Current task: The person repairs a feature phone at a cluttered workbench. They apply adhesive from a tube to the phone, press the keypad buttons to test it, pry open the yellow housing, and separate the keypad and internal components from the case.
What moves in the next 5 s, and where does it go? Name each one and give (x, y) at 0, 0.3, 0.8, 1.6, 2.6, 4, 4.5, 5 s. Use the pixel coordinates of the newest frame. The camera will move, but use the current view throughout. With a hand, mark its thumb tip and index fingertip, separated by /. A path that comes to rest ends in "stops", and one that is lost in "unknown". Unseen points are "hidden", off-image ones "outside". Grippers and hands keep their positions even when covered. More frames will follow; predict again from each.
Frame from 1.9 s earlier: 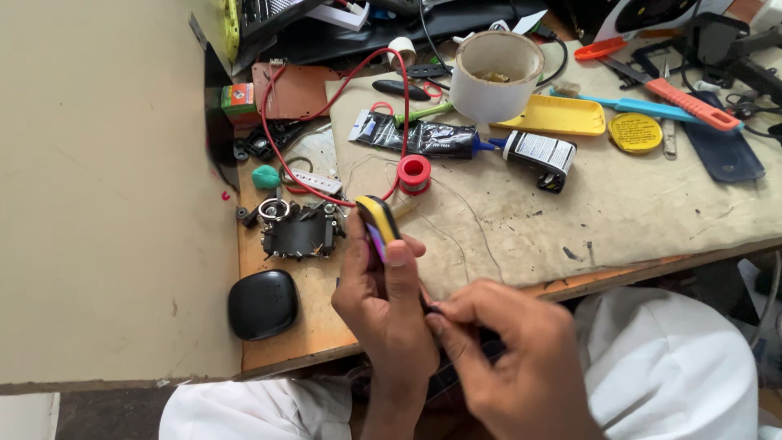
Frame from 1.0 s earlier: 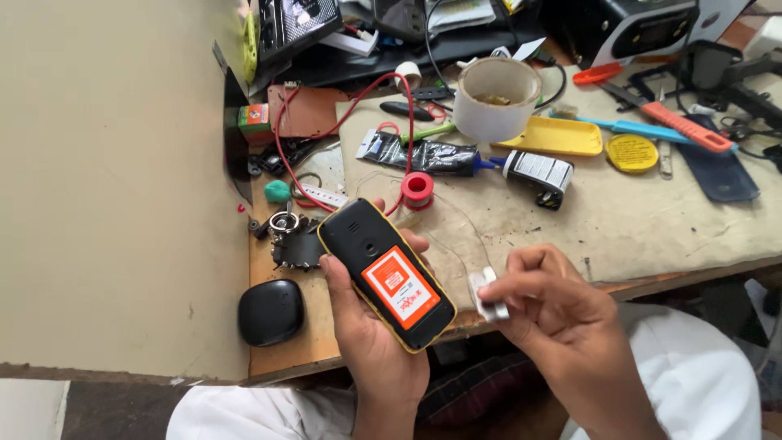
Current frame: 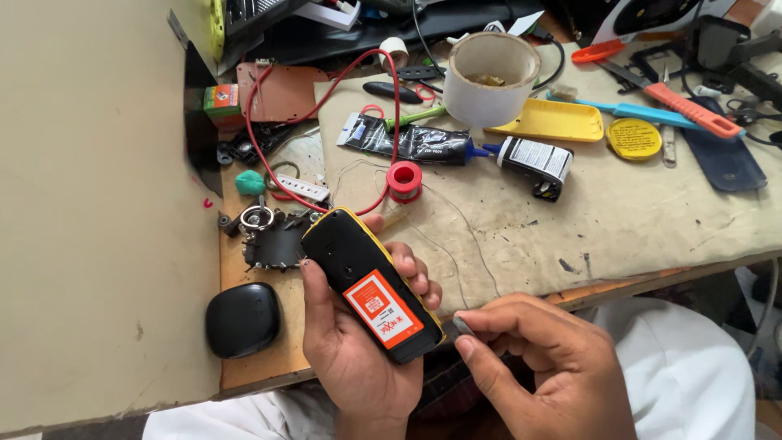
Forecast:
black feature phone body: (371, 286) (372, 284) (369, 289) (380, 289) (390, 293) (338, 331) (380, 300) (398, 287)
yellow phone front housing with keypad: (393, 268) (394, 265) (394, 264) (405, 269) (420, 277) (346, 317) (400, 282) (428, 269)
small metal pry blade: (455, 329) (455, 329) (448, 338) (453, 342) (460, 347) (416, 404) (455, 361) (471, 302)
left hand: (297, 268)/(374, 220) (297, 267)/(378, 222) (292, 279)/(389, 233) (308, 263)/(409, 252) (319, 259)/(425, 267) (293, 284)/(340, 312) (313, 264)/(407, 280) (324, 257)/(422, 251)
right hand: (469, 351)/(464, 325) (468, 348)/(465, 328) (459, 354)/(461, 333) (468, 358)/(462, 352) (479, 363)/(473, 356) (410, 412)/(428, 395) (466, 376)/(467, 363) (479, 316)/(485, 302)

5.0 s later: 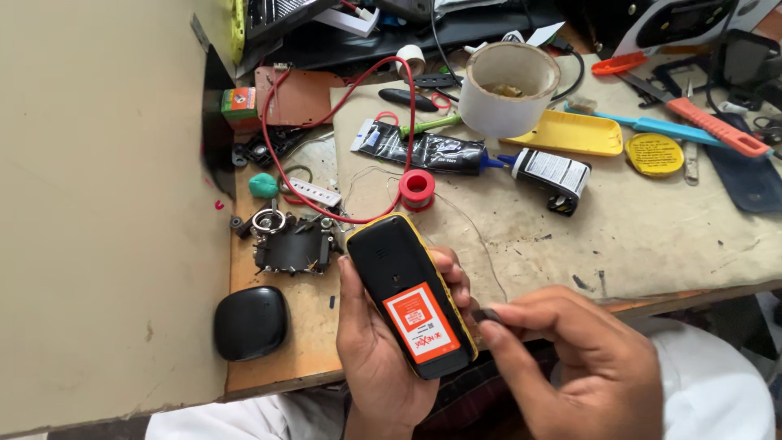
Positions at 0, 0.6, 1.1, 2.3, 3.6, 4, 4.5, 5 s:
black feature phone body: (409, 297) (413, 302) (414, 306) (413, 315) (440, 334) (455, 342) (461, 357) outside
yellow phone front housing with keypad: (440, 280) (444, 277) (447, 282) (445, 294) (474, 313) (448, 296) (454, 318) (481, 395)
small metal pry blade: (483, 315) (474, 315) (471, 326) (468, 322) (498, 290) (510, 307) (518, 324) (548, 427)
left hand: (336, 263)/(435, 262) (336, 270)/(438, 265) (338, 279)/(447, 283) (337, 272)/(446, 296) (369, 296)/(466, 292) (388, 325)/(474, 305) (393, 351)/(489, 318) (401, 390)/(504, 415)
right hand: (491, 330)/(498, 316) (477, 331)/(485, 314) (473, 336)/(486, 326) (479, 345)/(485, 338) (502, 310)/(508, 291) (509, 312)/(534, 301) (520, 334)/(536, 325) (567, 437)/(559, 434)

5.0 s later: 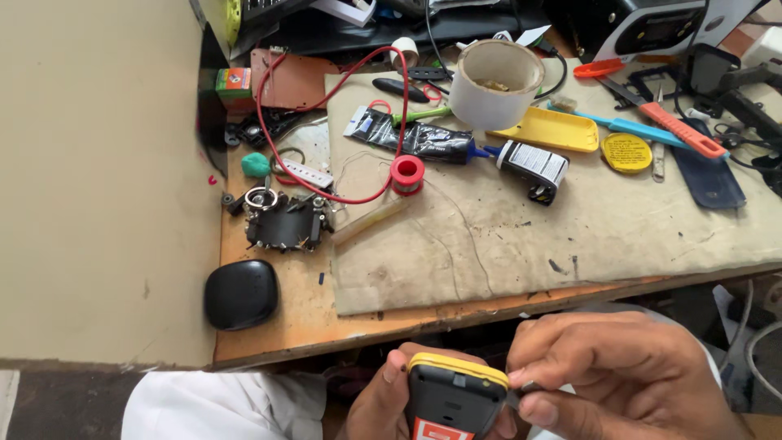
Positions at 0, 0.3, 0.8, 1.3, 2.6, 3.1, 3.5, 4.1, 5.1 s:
black feature phone body: (452, 409) (458, 424) (472, 407) (489, 423) (505, 318) (458, 189) (458, 218) (459, 209) (443, 206)
yellow phone front housing with keypad: (461, 368) (472, 388) (474, 376) (494, 398) (526, 256) (455, 147) hidden hidden hidden
small metal pry blade: (520, 394) (536, 427) (542, 379) hidden (552, 259) hidden hidden hidden hidden
left hand: (386, 362)/(481, 387) (405, 365)/(444, 362) (412, 393)/(481, 415) (450, 419)/(516, 386) (503, 239)/(553, 328) (429, 155)/(479, 185) (438, 157)/(466, 198) (430, 151)/(466, 192) (405, 151)/(457, 166)
right hand: (537, 403)/(530, 399) outside/(540, 436) (563, 394)/(558, 366) (522, 423)/(514, 391) (577, 264)/(564, 255) (493, 192)/(495, 165) (449, 89)/(482, 133) (445, 101)/(478, 136) (419, 134)/(430, 126)

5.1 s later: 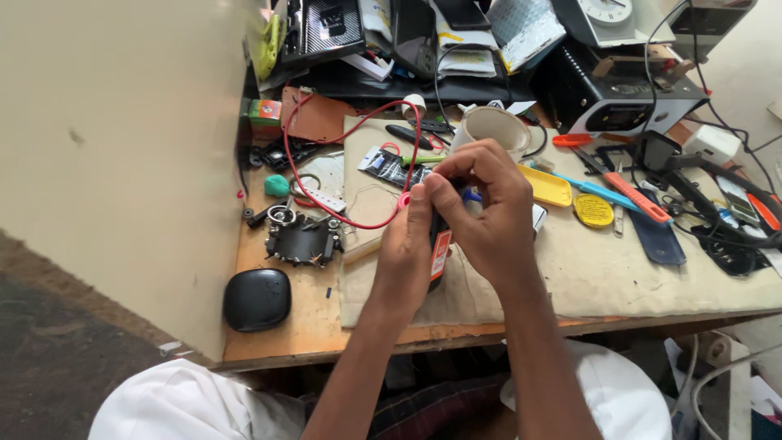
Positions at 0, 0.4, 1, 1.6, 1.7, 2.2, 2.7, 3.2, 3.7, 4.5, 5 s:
black feature phone body: (439, 242) (441, 240) (436, 230) (410, 238) (410, 242) (429, 253) (441, 257) (429, 265) (425, 260) (435, 254) (441, 253)
yellow phone front housing with keypad: hidden (431, 184) (431, 175) (401, 242) (405, 244) (424, 258) (439, 261) (425, 272) (423, 263) (432, 258) (436, 258)
small metal pry blade: hidden hidden hidden (492, 230) (492, 227) (485, 226) (491, 231) (480, 245) (456, 293) (462, 283) (463, 288)
black glue bottle with white label and blue nozzle: (536, 219) (536, 219) (524, 209) (518, 203) (520, 200) (524, 196) stops
left hand: (412, 190)/(453, 208) (415, 188)/(457, 212) (424, 182)/(451, 211) (408, 226)/(400, 206) (409, 230)/(401, 207) (415, 236)/(409, 189) (442, 254)/(437, 202) (423, 266)/(422, 215) (416, 248)/(412, 202) (436, 237)/(421, 200) (445, 238)/(427, 198)
right hand: (429, 179)/(438, 173) (450, 176)/(440, 169) (446, 184)/(445, 163) (482, 239)/(484, 219) (487, 236)/(494, 215) (495, 241)/(498, 238) (492, 235)/(501, 221) (481, 257)/(481, 241) (453, 303)/(454, 289) (458, 298)/(462, 288) (457, 302)/(455, 294)

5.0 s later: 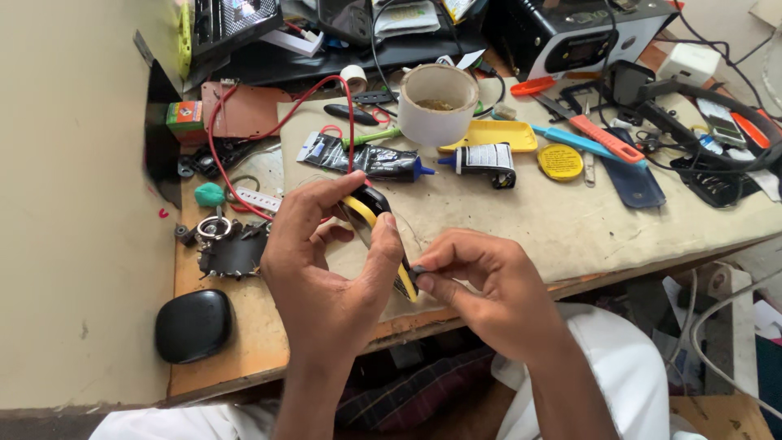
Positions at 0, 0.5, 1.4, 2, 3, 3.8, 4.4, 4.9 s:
black feature phone body: (392, 236) (392, 219) (403, 217) stops
yellow phone front housing with keypad: (381, 244) (376, 241) (343, 242) (346, 253) (349, 261) (345, 281) (346, 287) (347, 293)
small metal pry blade: (418, 271) (424, 270) (467, 210) stops
left hand: (389, 221)/(359, 181) (377, 206)/(355, 184) (310, 225)/(298, 177) (312, 246)/(302, 201) (315, 257)/(304, 213) (307, 285)/(298, 238) (310, 291)/(301, 244) (310, 299)/(301, 250)
right hand: (422, 284)/(418, 277) (427, 279)/(429, 261) (456, 262)/(447, 235) (457, 264)/(458, 248) (481, 247)/(472, 230) (464, 287)/(459, 260) (463, 289)/(464, 267) (465, 292)/(461, 259)

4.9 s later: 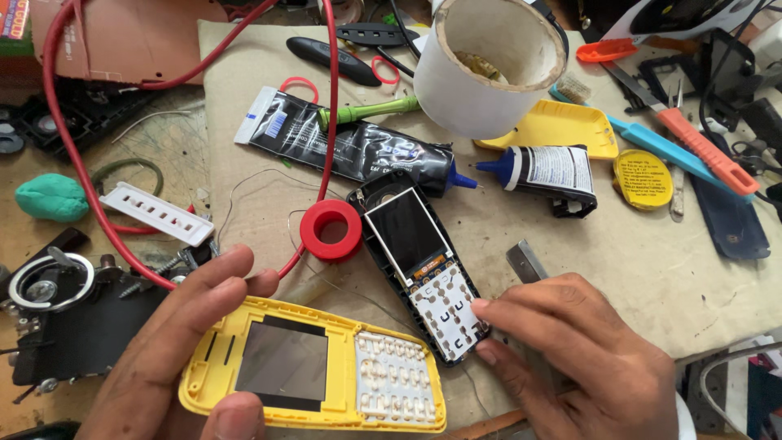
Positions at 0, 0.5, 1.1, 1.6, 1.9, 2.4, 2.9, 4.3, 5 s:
black feature phone body: (419, 266) (419, 266) (419, 266) (419, 266) (419, 266) (419, 266) (419, 266) (531, 198) (515, 203)
yellow phone front housing with keypad: (315, 365) (314, 364) (315, 362) (315, 359) (319, 353) (324, 344) (333, 340) (313, 312) (315, 313)
left hand: (253, 380)/(240, 290) (250, 374)/(239, 284) (250, 374)/(234, 283) (251, 372)/(233, 280) (258, 369)/(239, 282) (264, 359)/(237, 275) (271, 346)/(255, 266) (253, 303)/(258, 251) (253, 305)/(256, 253)
right hand: (483, 350)/(486, 308) (475, 347)/(494, 335) (475, 346)/(489, 329) (480, 345)/(469, 276) (498, 326)/(498, 255) (491, 317)/(496, 304) (496, 317)/(479, 292) (562, 236)/(495, 154) (528, 251)/(485, 161)

